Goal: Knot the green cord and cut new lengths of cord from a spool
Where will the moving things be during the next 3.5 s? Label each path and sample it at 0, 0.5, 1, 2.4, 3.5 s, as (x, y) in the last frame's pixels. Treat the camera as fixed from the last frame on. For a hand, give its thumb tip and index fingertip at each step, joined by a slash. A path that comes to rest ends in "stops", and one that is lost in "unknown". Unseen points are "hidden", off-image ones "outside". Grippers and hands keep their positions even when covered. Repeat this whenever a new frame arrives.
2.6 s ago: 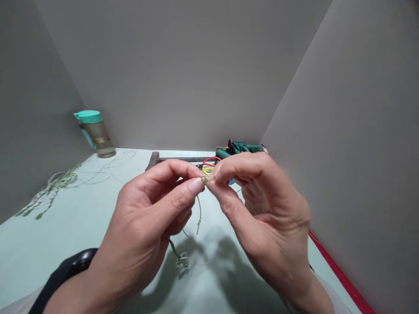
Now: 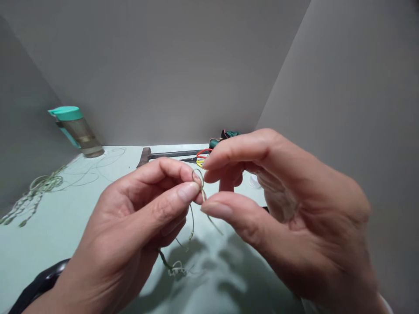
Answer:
green braided cord: (200, 187) (200, 193) (200, 198) (202, 198) (203, 193)
left hand: (209, 184)/(196, 190) (205, 159)/(202, 161) (205, 190)/(198, 192) (195, 178)/(194, 191) (206, 182)/(199, 192)

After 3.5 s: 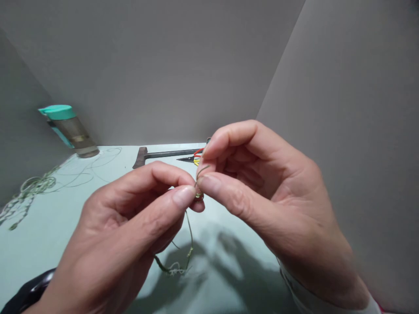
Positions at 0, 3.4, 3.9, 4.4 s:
green braided cord: (198, 193) (192, 180) stops
left hand: (200, 182)/(194, 192) (200, 174)/(192, 191) (211, 171)/(193, 189) (205, 168)/(194, 186)
right hand: (195, 176)/(206, 165) (195, 188)/(212, 216) (205, 194)/(202, 239) (213, 212)/(204, 245)

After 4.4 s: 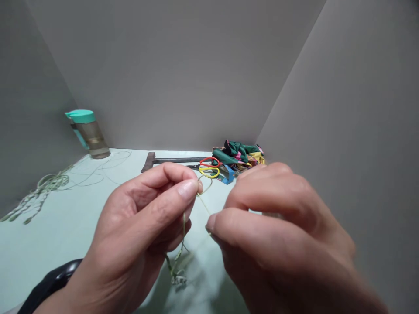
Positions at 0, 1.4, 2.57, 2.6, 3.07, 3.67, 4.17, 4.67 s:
green braided cord: (199, 192) (213, 196) (214, 204) (213, 204) (212, 213) (217, 218) (213, 207) (206, 198)
left hand: (212, 180)/(200, 196) (205, 186)/(198, 202) (210, 194)/(207, 213) (208, 195)/(205, 212) (205, 200)/(202, 208) (207, 212)/(204, 209) (210, 199)/(210, 208) (201, 182)/(201, 197)
right hand: (217, 223)/(207, 257) (219, 200)/(224, 180) (224, 199)/(231, 212) (225, 199)/(233, 212) (219, 187)/(220, 207) (206, 187)/(212, 210) (208, 198)/(220, 205) (211, 202)/(225, 214)

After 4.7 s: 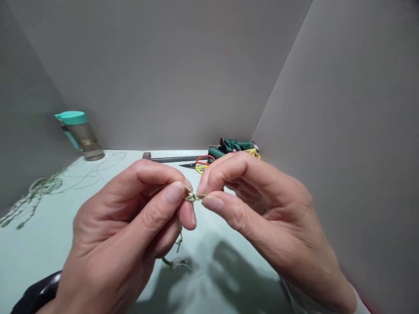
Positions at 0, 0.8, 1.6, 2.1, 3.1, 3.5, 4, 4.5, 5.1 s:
green braided cord: (192, 198) (193, 204) (193, 195) (198, 191) (200, 203) (199, 194) (198, 192) (196, 187) (195, 186)
left hand: (188, 183)/(187, 197) (192, 181)/(182, 193) (191, 197)/(182, 188) unknown
right hand: (198, 202)/(210, 213) (200, 201)/(219, 221) (202, 197)/(209, 209) (206, 195)/(207, 208) (204, 183)/(206, 193) (211, 185)/(204, 195) (209, 186)/(195, 192) (201, 193)/(194, 185) (200, 188)/(190, 182)

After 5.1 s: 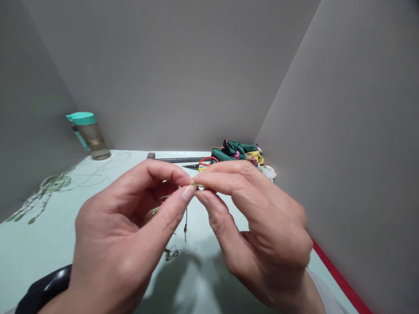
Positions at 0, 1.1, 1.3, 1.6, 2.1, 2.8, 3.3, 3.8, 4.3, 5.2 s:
green braided cord: (196, 187) (195, 187) (196, 186) (197, 185) (196, 185) (193, 188) (192, 194) (194, 197) (190, 192) (200, 200)
left hand: (193, 185)/(189, 184) (193, 186)/(190, 185) (194, 185)/(190, 184) (196, 184)/(192, 184) (197, 185)/(190, 186) (199, 167)/(188, 174) (191, 178)/(184, 180) (199, 197)/(190, 206) (197, 191)/(191, 200) (193, 202)/(184, 192)
right hand: (201, 189)/(191, 183) (199, 189)/(194, 192) (203, 187)/(197, 189) (206, 185)/(196, 188) (214, 178)/(201, 180) (208, 193)/(193, 199) (221, 189)/(214, 193) (211, 190)/(203, 193) (209, 192)/(190, 208) (210, 190)/(199, 203)

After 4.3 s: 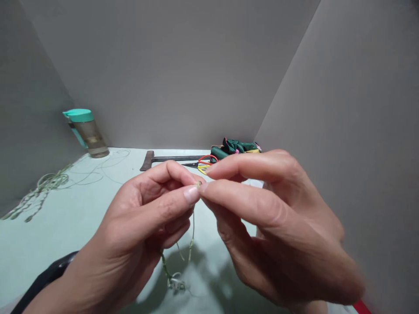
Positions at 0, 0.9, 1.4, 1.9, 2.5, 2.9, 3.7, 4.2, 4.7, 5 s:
green braided cord: (199, 186) (208, 194) (211, 205) (206, 204) (206, 206) (212, 203) (205, 186) (214, 200) (210, 196) (206, 202)
left hand: (206, 185)/(199, 194) (200, 197)/(191, 187) unknown
right hand: (218, 186)/(201, 200) (217, 185)/(209, 196) (206, 186)/(208, 202) (216, 193)/(168, 197) (212, 188)/(192, 174) unknown

